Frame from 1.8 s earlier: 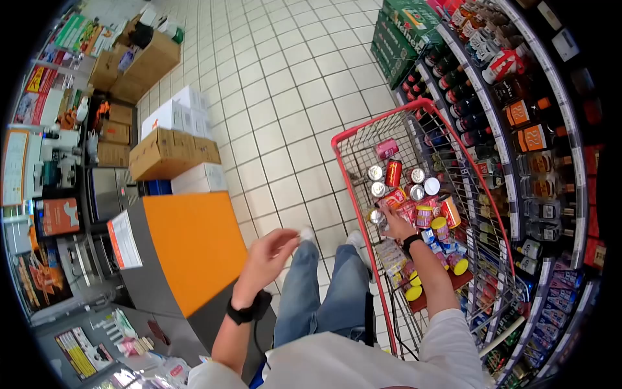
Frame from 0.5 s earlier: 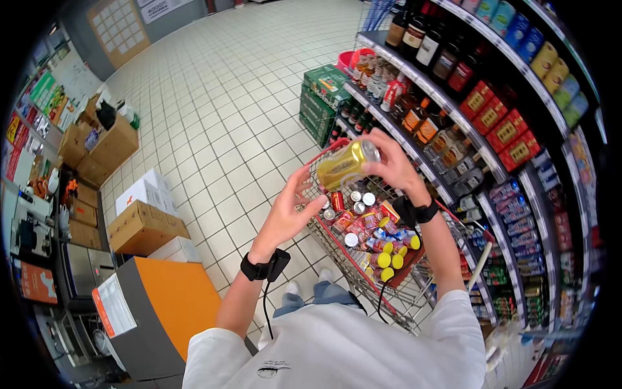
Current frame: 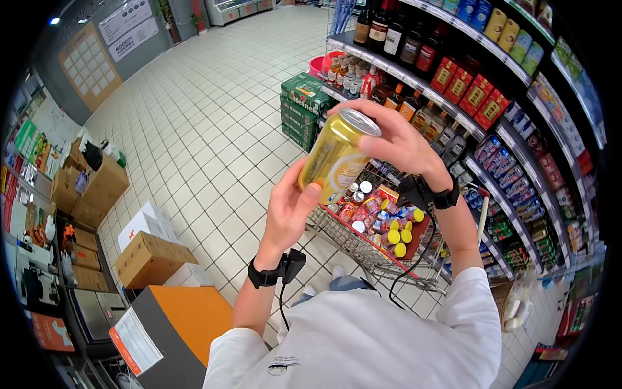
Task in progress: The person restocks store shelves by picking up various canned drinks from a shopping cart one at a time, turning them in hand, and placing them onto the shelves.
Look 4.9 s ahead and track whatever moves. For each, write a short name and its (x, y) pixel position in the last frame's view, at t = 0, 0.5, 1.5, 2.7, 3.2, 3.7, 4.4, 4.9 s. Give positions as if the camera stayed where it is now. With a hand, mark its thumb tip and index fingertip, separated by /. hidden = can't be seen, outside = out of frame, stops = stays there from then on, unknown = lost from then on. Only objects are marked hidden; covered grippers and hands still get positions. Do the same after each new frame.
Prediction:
gold beer can: (338, 156) (394, 157) (548, 330) (575, 312) hidden hidden hidden hidden
left hand: (317, 182)/(318, 153) (337, 167)/(395, 192) (540, 333)/(536, 328) unknown
right hand: (352, 148)/(340, 115) (412, 131)/(389, 126) (559, 330)/(554, 312) unknown

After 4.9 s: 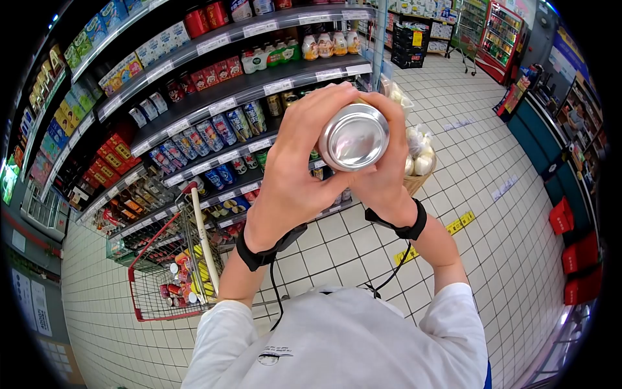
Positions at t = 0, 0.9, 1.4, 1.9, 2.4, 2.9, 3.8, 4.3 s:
gold beer can: (354, 136) (352, 126) (349, 145) (313, 115) (284, 119) (274, 114) (278, 112) (279, 112)
left hand: (357, 163)/(353, 92) (362, 164)/(324, 113) (356, 174)/(328, 137) (314, 129)/(298, 109) (286, 127)/(273, 114) (278, 124)/(267, 116) (280, 119)/(273, 113) (284, 132)/(275, 127)
right hand: (326, 146)/(364, 95) (369, 133)/(379, 90) (359, 154)/(362, 116) (317, 119)/(319, 91) (286, 118)/(283, 99) (282, 119)/(274, 105) (282, 113)/(278, 101) (283, 115)/(276, 96)

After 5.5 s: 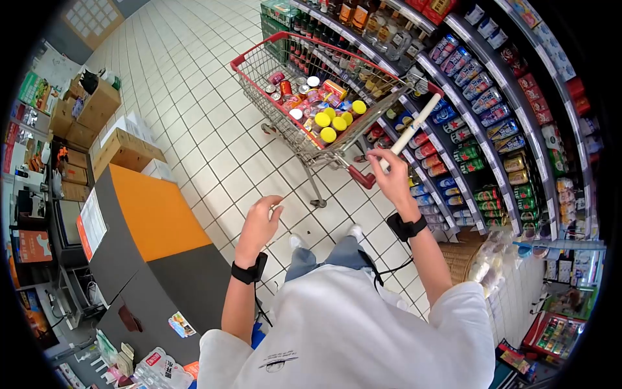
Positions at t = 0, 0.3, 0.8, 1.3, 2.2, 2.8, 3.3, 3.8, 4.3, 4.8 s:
blue and white peanut milk can: (313, 83) (313, 83) (313, 83) (313, 83) (311, 81) (311, 82) (314, 15) outside outside outside
left hand: (286, 205)/(284, 196) (249, 204)/(252, 199) (254, 137)/(257, 134) (282, 55)/(283, 53) (311, 83)/(308, 76) (310, 85)/(317, 74) (313, 8)/(323, 4) outside outside outside
right hand: (371, 158)/(371, 153) (354, 133)/(354, 129) (364, 67)/(363, 64) (374, 69)/(376, 67) (299, 97)/(302, 99) (309, 89)/(311, 89) (309, 34)/(334, 22) outside outside outside

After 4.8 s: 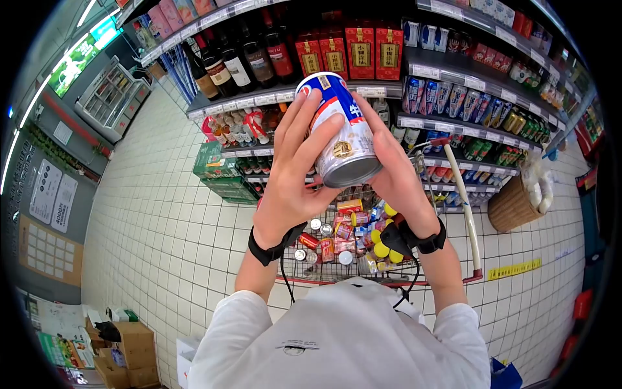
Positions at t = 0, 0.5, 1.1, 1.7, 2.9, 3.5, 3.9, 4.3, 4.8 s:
blue and white peanut milk can: (337, 130) (359, 164) (392, 166) (385, 169) (398, 201) (315, 207) (325, 213) (326, 217) (326, 218)
left hand: (346, 171)/(338, 111) (350, 190)/(354, 110) (392, 215)/(388, 124) (382, 199)/(384, 127) (395, 233)/(380, 180) (323, 213)/(313, 200) (330, 216)/(320, 205) (330, 220)/(321, 211) (336, 231)/(331, 224)
right hand: (371, 130)/(354, 95) (357, 169)/(387, 73) (356, 171)/(383, 103) (351, 185)/(377, 118) (388, 223)/(394, 181) (360, 203)/(367, 185) (352, 232)/(357, 221) (367, 235)/(372, 226) (363, 237)/(367, 228)

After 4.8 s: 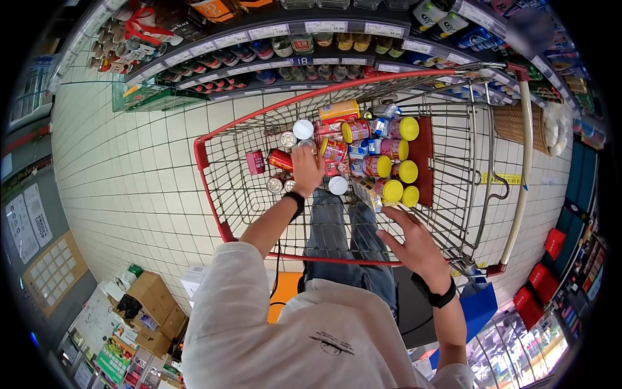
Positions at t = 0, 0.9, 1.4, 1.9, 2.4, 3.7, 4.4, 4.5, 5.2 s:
blue and white peanut milk can: (337, 185) (342, 200) (404, 338) outside hidden hidden (367, 330) (317, 256) (263, 142)
left hand: (322, 157)/(314, 146) (342, 210)/(344, 183) (378, 386)/(361, 359) unknown
right hand: (383, 231)/(389, 208) (399, 263)/(409, 229) (416, 331)/(450, 276) unknown

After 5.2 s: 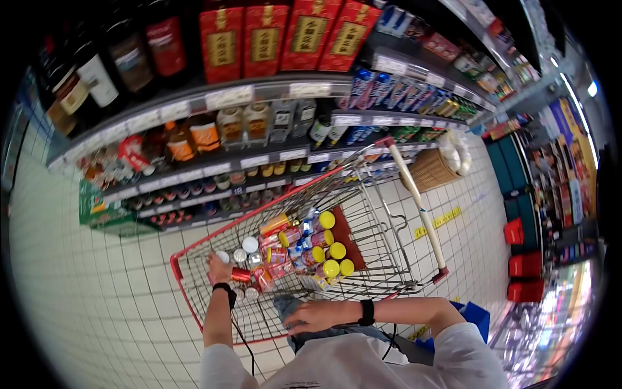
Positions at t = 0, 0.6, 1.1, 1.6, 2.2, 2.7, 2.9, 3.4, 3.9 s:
left hand: (231, 260)/(214, 249) (234, 259)/(221, 245) (290, 251)/(285, 244) (419, 305)/(417, 299) (466, 269)/(465, 265) (464, 247)/(461, 243) (472, 240)/(470, 236) (497, 225)/(495, 221) (518, 154)/(518, 152)
right hand: (292, 330)/(288, 323) (300, 299)/(296, 291) (365, 287)/(359, 277) (467, 307)/(464, 302) (498, 275)/(496, 272) (498, 246)/(495, 243) (501, 235)/(499, 232) (513, 212)/(511, 210) (524, 155)/(522, 152)

